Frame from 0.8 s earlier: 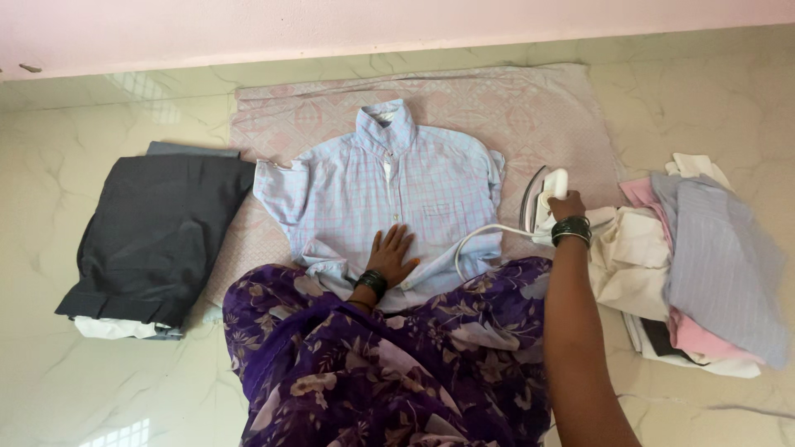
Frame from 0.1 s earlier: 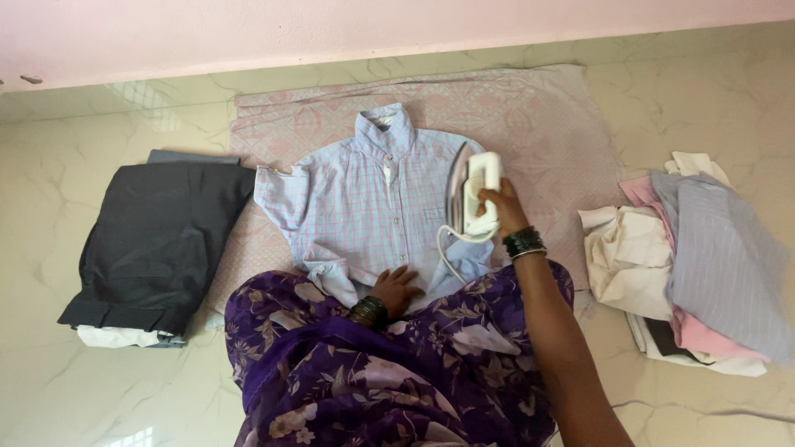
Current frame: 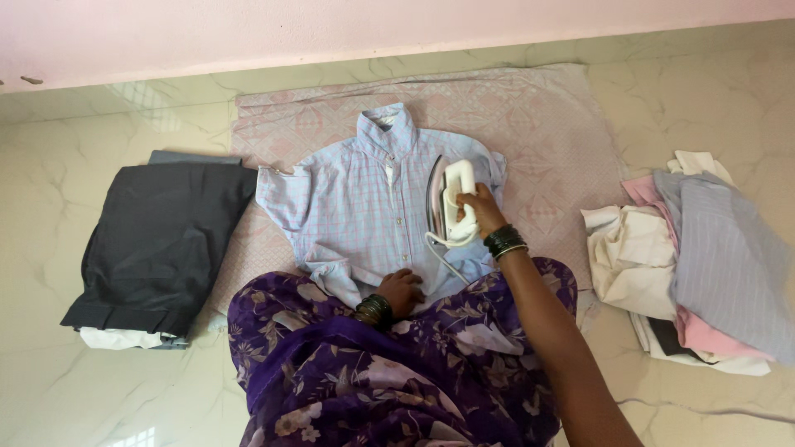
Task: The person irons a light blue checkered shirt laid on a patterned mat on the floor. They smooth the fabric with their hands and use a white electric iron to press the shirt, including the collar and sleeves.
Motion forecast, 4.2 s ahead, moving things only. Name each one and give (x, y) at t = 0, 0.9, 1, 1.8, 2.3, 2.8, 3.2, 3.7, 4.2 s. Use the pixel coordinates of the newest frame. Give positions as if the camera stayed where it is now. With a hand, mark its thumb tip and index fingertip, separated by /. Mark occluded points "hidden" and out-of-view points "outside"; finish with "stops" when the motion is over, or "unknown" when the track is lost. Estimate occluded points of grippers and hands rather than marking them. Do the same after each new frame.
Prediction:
white electric iron: (453, 201) (445, 173) (444, 170) (427, 176) (420, 194) (461, 197) (453, 164) (446, 191) (437, 188)
left hand: (414, 303)/(422, 300) (420, 302)/(421, 294) (421, 302)/(421, 294) (424, 300)/(417, 299) (421, 299)/(414, 298) (421, 300)/(420, 294) (422, 299)/(421, 293) (422, 301)/(417, 300) (350, 272)/(349, 263)
right hand: (460, 196)/(463, 191) (442, 163)/(452, 160) (440, 158)/(451, 155) (423, 164)/(431, 163) (416, 182)/(427, 178) (458, 185)/(464, 186) (452, 151)/(463, 150) (440, 179)/(448, 178) (428, 176)/(433, 179)

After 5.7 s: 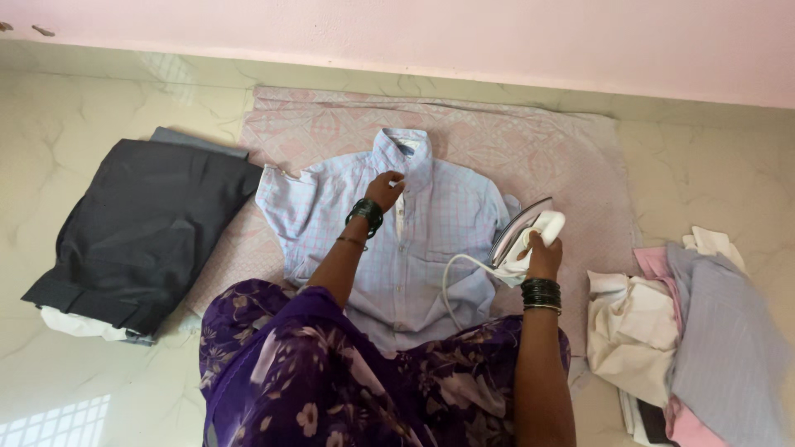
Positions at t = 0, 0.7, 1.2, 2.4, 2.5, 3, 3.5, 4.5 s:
white electric iron: (527, 240) (531, 226) (531, 229) (531, 228) (531, 229) (530, 233) (533, 232) (426, 288)
left hand: (405, 182)/(402, 173) (424, 137)/(423, 126) (396, 148)/(394, 140) (399, 160)/(396, 136) (392, 156)/(391, 137) (403, 171)/(401, 153) (418, 222)/(413, 194) (398, 321)/(400, 315)
right hand: (533, 232)/(535, 234) (534, 225)/(539, 226) (533, 226)/(539, 227) (533, 226)/(538, 227) (533, 227)/(539, 227) (533, 228)/(540, 228) (537, 228)/(545, 228) (426, 288)/(433, 272)

